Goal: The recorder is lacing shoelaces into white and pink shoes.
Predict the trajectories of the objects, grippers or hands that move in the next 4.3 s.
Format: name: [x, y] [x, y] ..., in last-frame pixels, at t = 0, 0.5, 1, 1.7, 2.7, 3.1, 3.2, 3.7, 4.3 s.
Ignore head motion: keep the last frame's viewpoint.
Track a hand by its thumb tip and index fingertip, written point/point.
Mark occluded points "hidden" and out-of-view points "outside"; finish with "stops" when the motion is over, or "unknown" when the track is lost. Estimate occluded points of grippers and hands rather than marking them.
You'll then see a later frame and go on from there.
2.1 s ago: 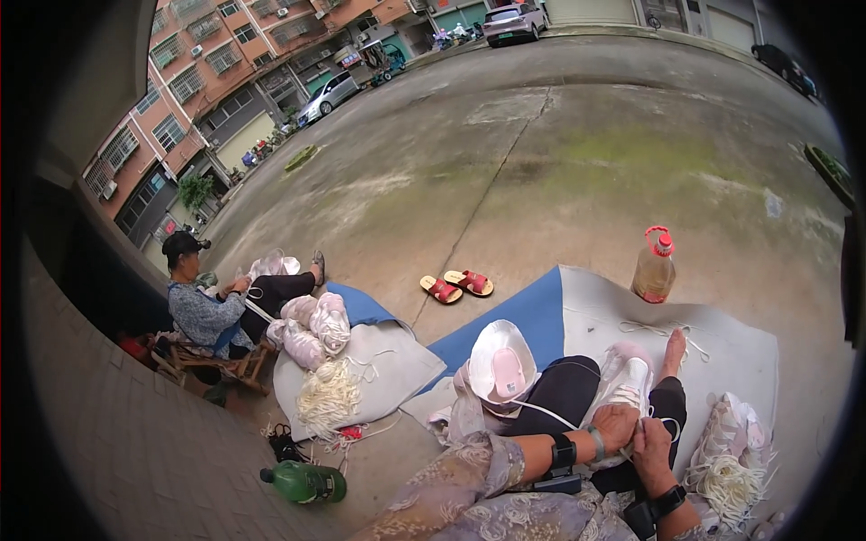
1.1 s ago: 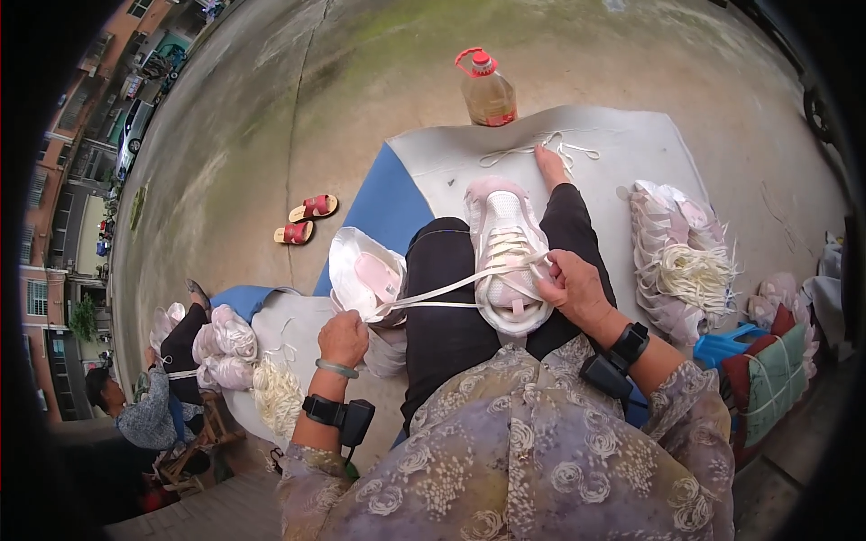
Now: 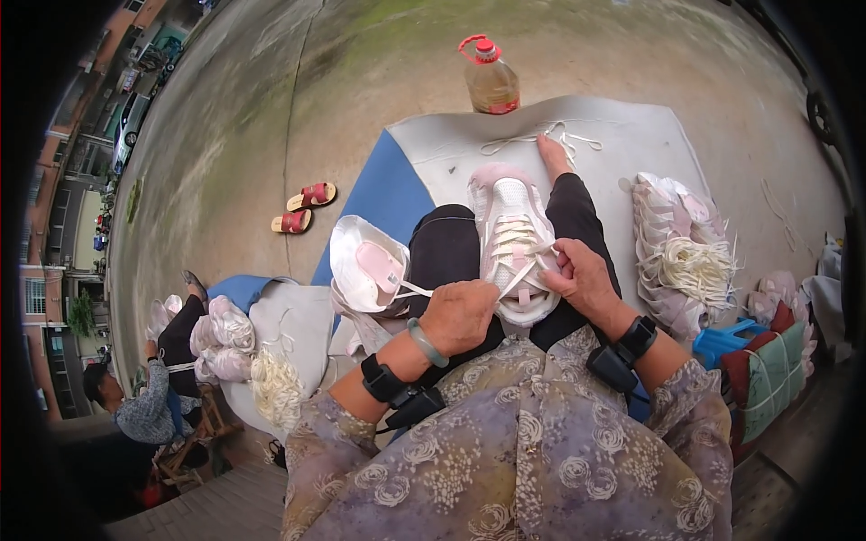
left hand: [491, 303]/[486, 302] [464, 330]/[452, 329] [444, 298]/[434, 298] [336, 286]/[332, 290] [472, 245]/[475, 256] [475, 252]/[479, 259] [477, 257]/[480, 262] [481, 259]/[485, 263] [490, 258]/[485, 261]
right hand: [546, 277]/[555, 249] [546, 275]/[554, 247] [557, 302]/[567, 283] [677, 248]/[679, 248] [561, 254]/[559, 251] [556, 255]/[557, 255] [554, 266]/[555, 258] [554, 264]/[565, 260] [515, 280]/[509, 280]

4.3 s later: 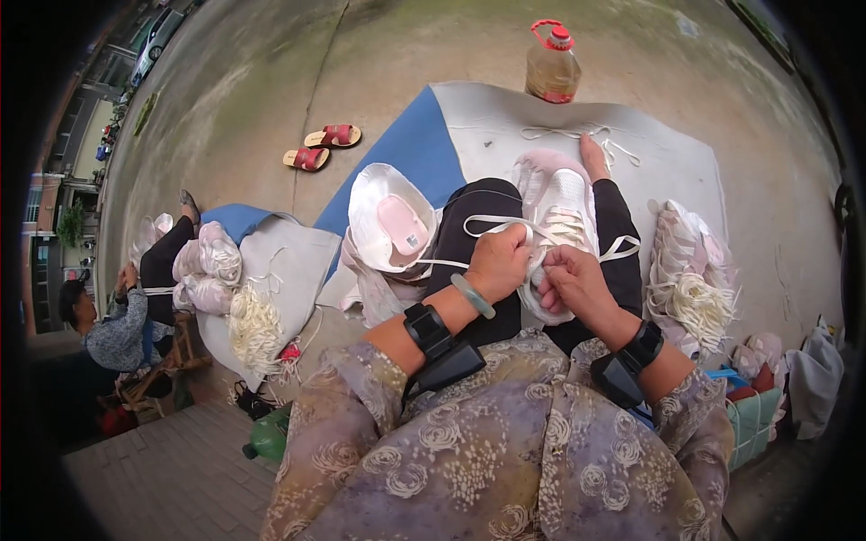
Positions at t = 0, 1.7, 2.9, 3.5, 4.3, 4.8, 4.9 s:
white shoelace: [558, 231] [577, 247] [568, 258] [572, 256] [552, 248] stops
left hand: [528, 245]/[521, 247] [568, 272]/[573, 275] [444, 272]/[445, 273] [492, 221]/[482, 202] [368, 236]/[351, 229] [397, 225]/[387, 217] [386, 234]/[375, 230]
right hand: [547, 273]/[540, 271] [598, 268]/[596, 273] [580, 280]/[592, 272] [584, 308]/[597, 303] [616, 269]/[620, 269] [615, 271]/[616, 273] [606, 275]/[612, 266]

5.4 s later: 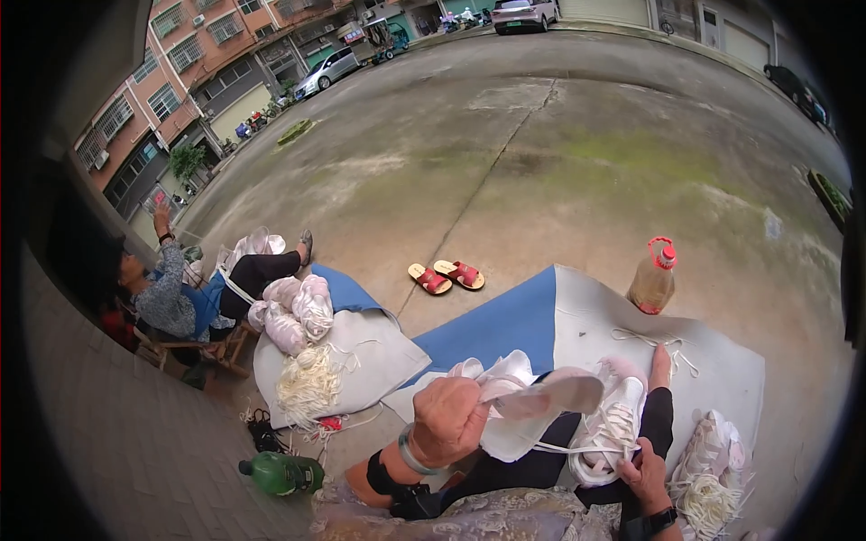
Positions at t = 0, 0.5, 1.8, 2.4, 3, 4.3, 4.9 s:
white and pink shoe upper: [532, 408] [563, 388] [616, 428] [606, 433] [615, 432] [603, 423] [603, 423]
left hand: [486, 389]/[478, 391] [516, 373]/[517, 369] [586, 458]/[584, 438] [577, 456]/[570, 443] [555, 447]/[558, 438] [549, 439]/[551, 435] [552, 431]/[553, 433]
right hand: [619, 465]/[639, 444] [617, 450]/[630, 435] [614, 459]/[632, 442] [625, 465]/[626, 452] [662, 465]/[663, 461] [686, 507]/[689, 502] [687, 501]/[688, 502]

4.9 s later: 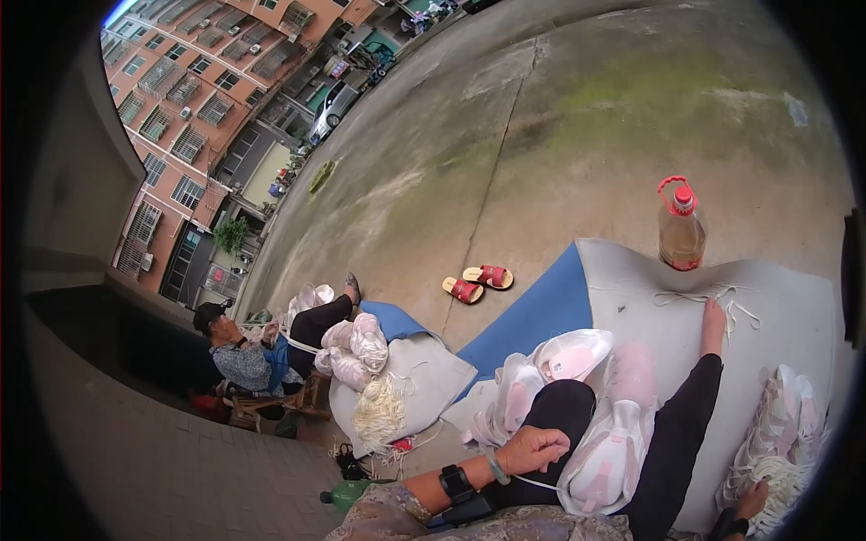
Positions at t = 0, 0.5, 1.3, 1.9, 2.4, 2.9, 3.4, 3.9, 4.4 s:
white shoelace: hidden [748, 468] [670, 460] [646, 450] [652, 445] [622, 463] [636, 451] [631, 435] [626, 434]
left hand: [562, 450]/[567, 450] [623, 456]/[647, 428] [582, 456]/[579, 457] [593, 447]/[589, 445] [608, 456]/[603, 454] [624, 466]/[613, 455] [611, 435]/[606, 432] [606, 442]/[606, 436] [621, 439]/[612, 428]
right hand: [758, 486]/[759, 487] [759, 461]/[760, 467] [756, 453]/[764, 444] [704, 462]/[699, 463] [687, 447]/[693, 431] [619, 473]/[615, 473] [655, 468]/[652, 473] [649, 455]/[650, 451] [638, 444]/[641, 442]

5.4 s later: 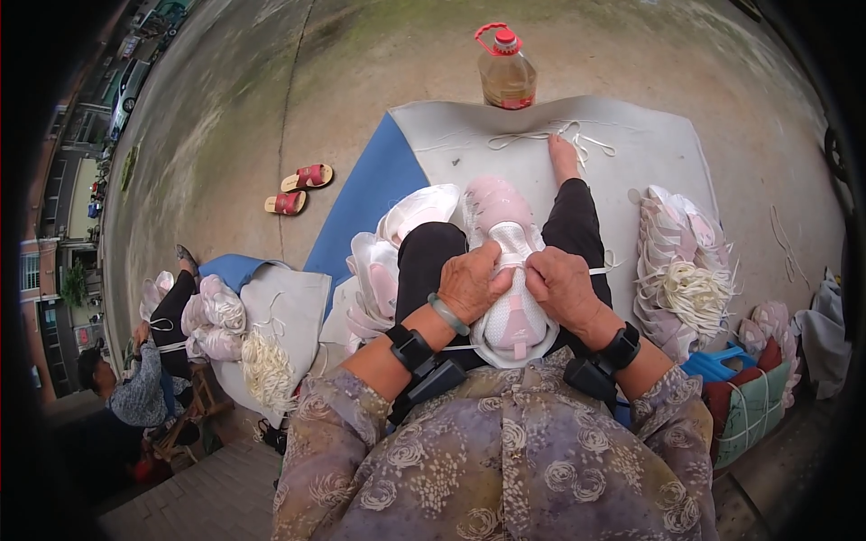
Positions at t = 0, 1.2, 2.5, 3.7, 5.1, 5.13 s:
left hand: [510, 271]/[494, 264] [495, 284]/[484, 271] [499, 276]/[491, 268] [502, 268]/[493, 259] [498, 261]/[491, 259] [498, 260]/[490, 259]
right hand: [529, 273]/[534, 272] [521, 274]/[525, 263] [527, 265]/[530, 263] [524, 259]/[534, 260] [512, 262]/[522, 264] [511, 262]/[521, 264]

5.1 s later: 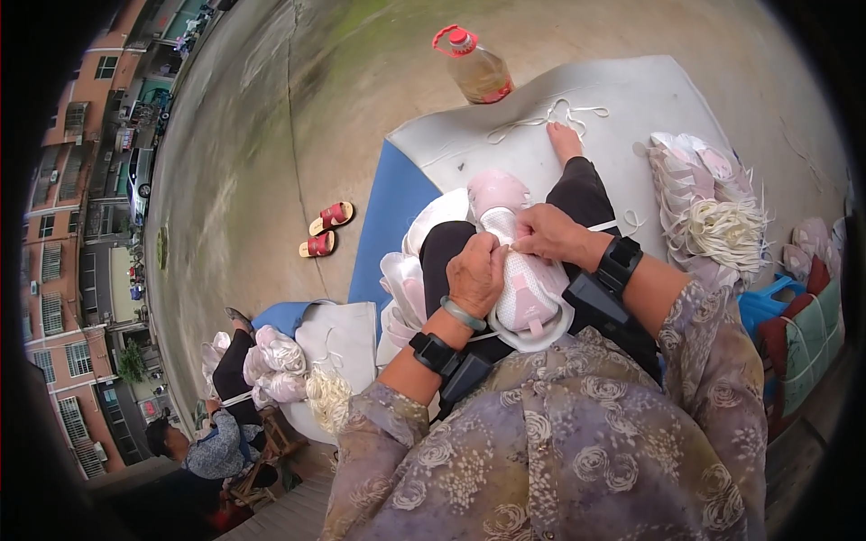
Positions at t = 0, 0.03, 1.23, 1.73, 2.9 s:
left hand: [503, 248]/[496, 249] [503, 248]/[495, 249] [499, 252]/[496, 250] [496, 244]/[492, 248] [479, 270]/[482, 265]
right hand: [519, 247]/[529, 246] [519, 247]/[529, 246] [521, 248]/[533, 248] [527, 241]/[537, 245] [563, 245]/[556, 237]

